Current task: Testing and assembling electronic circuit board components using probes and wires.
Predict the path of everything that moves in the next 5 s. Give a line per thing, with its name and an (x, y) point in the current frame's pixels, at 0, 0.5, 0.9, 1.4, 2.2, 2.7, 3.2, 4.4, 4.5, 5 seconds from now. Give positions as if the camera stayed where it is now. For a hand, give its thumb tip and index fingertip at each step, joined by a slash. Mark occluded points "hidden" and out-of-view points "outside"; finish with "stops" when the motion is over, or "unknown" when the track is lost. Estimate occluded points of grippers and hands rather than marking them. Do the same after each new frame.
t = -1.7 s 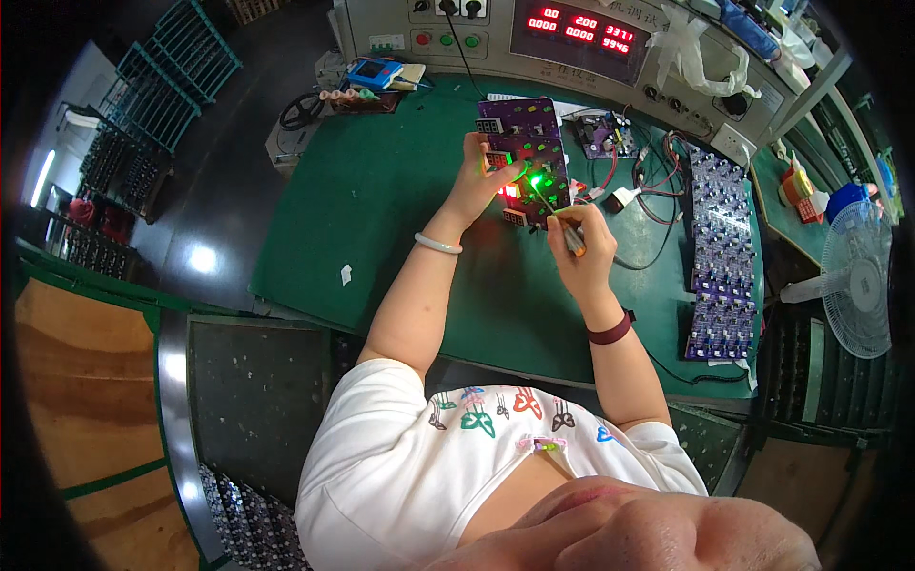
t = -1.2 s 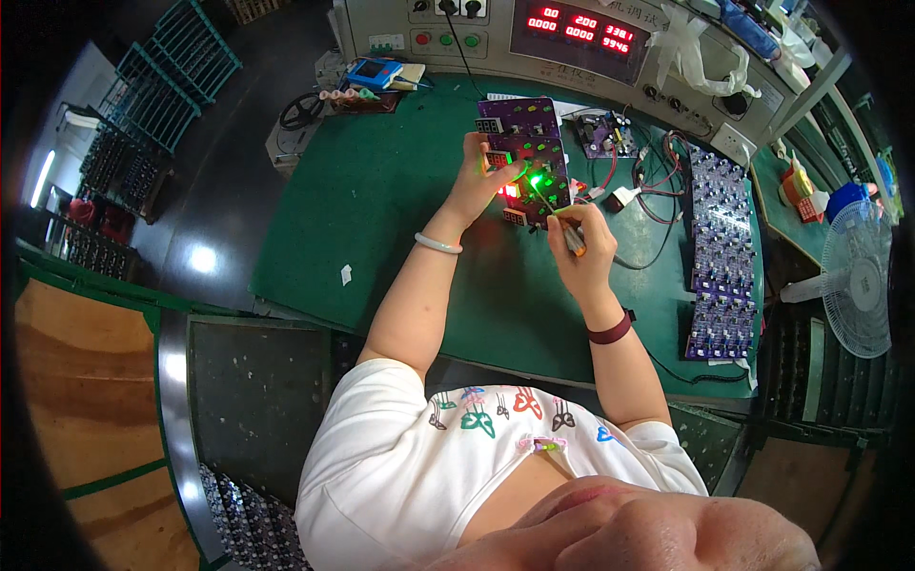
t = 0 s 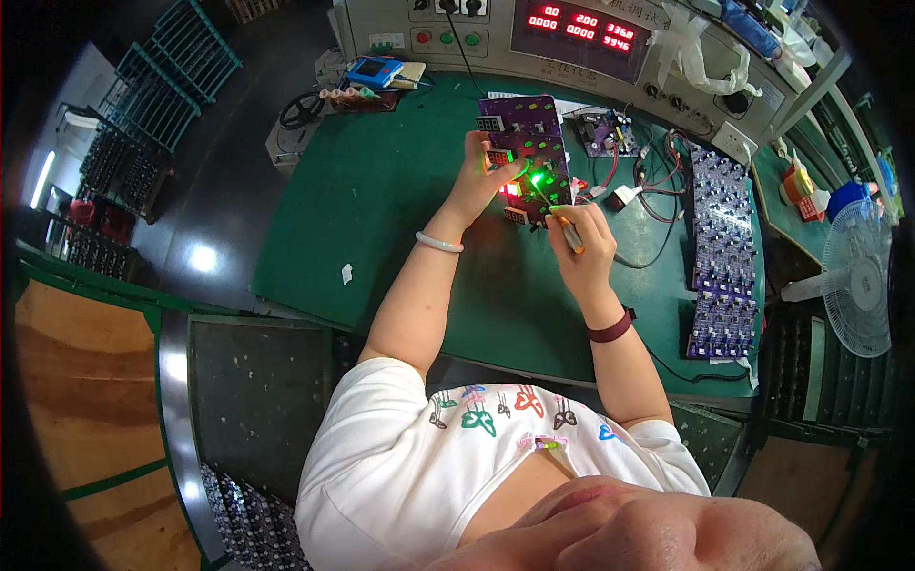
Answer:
purple circuit board panel with digit displays: (526, 158) (527, 158) (526, 158) (525, 158) (515, 175) (498, 174) (509, 177) (520, 186) stops
orange-handled screwdriver: (562, 223) (561, 222) (564, 223) (563, 222) (644, 188) (606, 218) (554, 258) (582, 248) stops
orange and yellow wire harness with probe: (582, 191) (582, 191) (582, 191) (582, 191) (563, 214) (549, 231) (551, 253) (572, 243) stops
left hand: (523, 164)/(498, 138) (523, 164)/(496, 138) (523, 164)/(497, 138) (522, 162)/(496, 137) (507, 161)/(504, 128) (480, 142)/(509, 143) (496, 153)/(522, 151) (522, 176)/(541, 160) stops
right hand: (551, 219)/(560, 212) (549, 219)/(557, 212) (553, 218)/(561, 214) (552, 218)/(560, 211) (636, 180)/(644, 177) (597, 197)/(614, 185) (536, 249)/(515, 228) (558, 224)/(558, 211) stops

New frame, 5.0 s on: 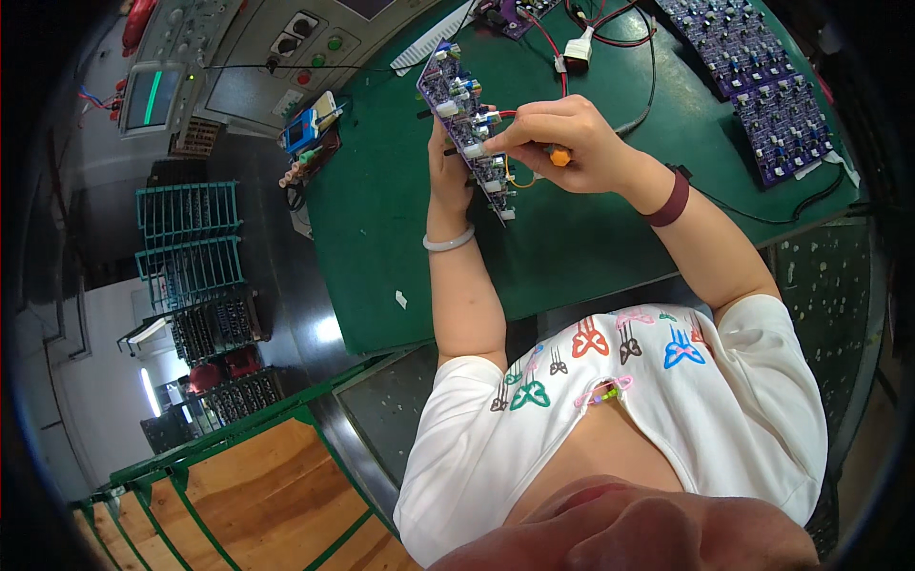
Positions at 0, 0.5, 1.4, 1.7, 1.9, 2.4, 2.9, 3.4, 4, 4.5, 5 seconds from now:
purple circuit board panel with digit displays: (466, 131) (467, 132) (447, 136) (446, 136) (453, 137) (464, 138) (449, 129) (483, 108) (473, 104) (479, 104) (483, 103)
orange-handled screwdriver: (555, 153) (557, 151) (524, 125) (539, 104) (539, 104) (542, 104) hidden hidden (548, 141) (556, 139) (556, 135)
orange and yellow wire harness with probe: (520, 174) (523, 174) (518, 174) (518, 174) (518, 174) (518, 174) (512, 141) (510, 91) hidden hidden hidden
red and black power lead: (562, 84) (562, 84) (563, 80) (530, 96) (531, 95) (531, 97) (504, 66) stops
left hand: (454, 123)/(467, 91) (454, 122)/(470, 93) (427, 123)/(458, 91) (420, 120)/(465, 94) (421, 119)/(469, 97) (442, 126)/(473, 103) (435, 119)/(443, 92) (469, 118)/(415, 92) (490, 114)/(421, 95) (500, 114)/(423, 94) (502, 112)/(427, 93)
right hand: (513, 150)/(493, 148) (512, 151)/(495, 152) (511, 130)/(482, 118) (509, 107)/(499, 90) (508, 105)/(503, 92) (506, 108)/(502, 97) (572, 57)/(557, 27) (571, 55)/(566, 46) (518, 119)/(495, 118) (510, 121)/(513, 117) (509, 118)/(512, 114)

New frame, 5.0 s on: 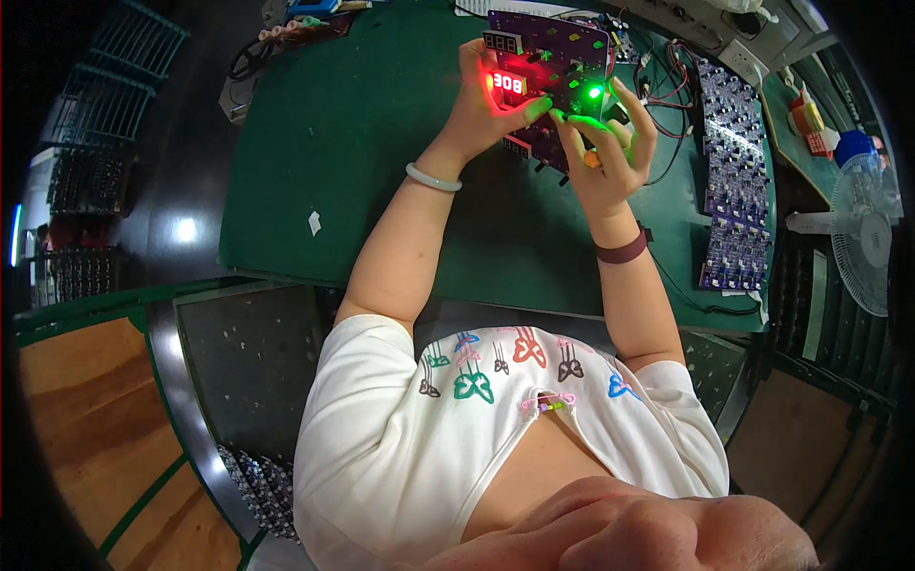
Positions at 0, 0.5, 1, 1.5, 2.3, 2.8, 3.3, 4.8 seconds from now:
orange-handled screwdriver: (592, 157) (652, 177) (597, 159) (601, 143) (592, 137) stops
right hand: (559, 116)/(573, 116) (690, 218)/(666, 148) (562, 150)/(577, 138) (575, 128)/(584, 116) (571, 127)/(580, 117) stops

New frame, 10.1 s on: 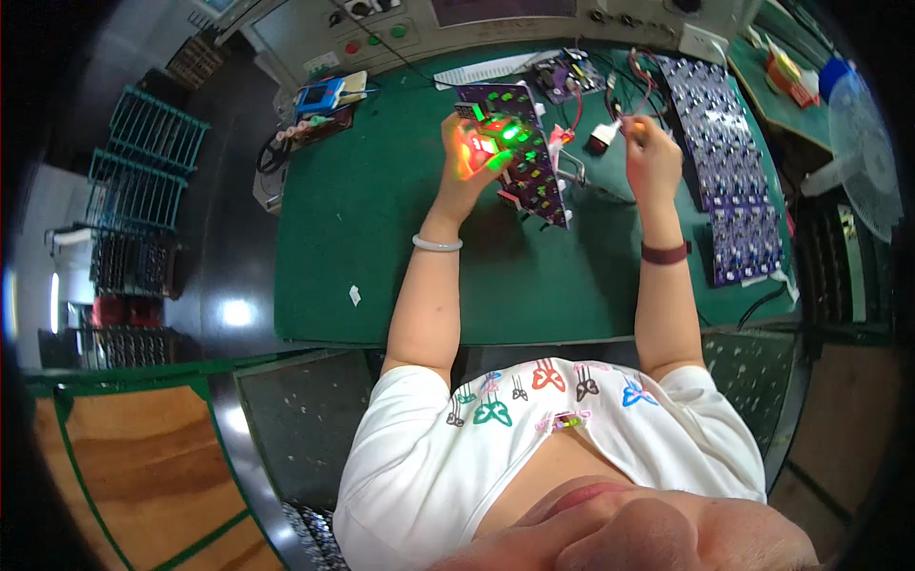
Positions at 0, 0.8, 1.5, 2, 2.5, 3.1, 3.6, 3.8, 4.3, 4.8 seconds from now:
purple circuit board panel with digit displays: (515, 148) (504, 165) (508, 168) (505, 171) (487, 161) (493, 176) (507, 173) (509, 159) (518, 144) (512, 145)
orange-handled screwdriver: (636, 136) (570, 197) (600, 189) (594, 156) (580, 152) (597, 150) (613, 134) (611, 132) (604, 129) (580, 132)
orange and yellow wire harness with probe: (560, 144) (571, 199) (605, 192) (618, 193) (618, 193) (611, 220) (633, 185) (606, 128) (566, 119) hidden
red and black power lead: (576, 118) (576, 118) (576, 118) (576, 118) (566, 139) (572, 143) (556, 125) (512, 111) (572, 100) hidden
left hand: (506, 156)/(474, 110) (491, 146)/(495, 119) (496, 154)/(505, 135) (503, 169)/(508, 137) (470, 136)/(507, 130) (485, 143)/(519, 142) (506, 179)/(496, 112) (500, 171)/(464, 107) (517, 163)/(450, 100) (522, 156)/(456, 96)
right hand: (623, 122)/(631, 120) (538, 196)/(529, 176) (562, 169)/(564, 158) (567, 144)/(566, 134) (554, 148)/(554, 124) (564, 144)/(562, 119) (604, 131)/(608, 115) (588, 141)/(594, 129) (600, 127)/(603, 121) (538, 131)/(530, 103)

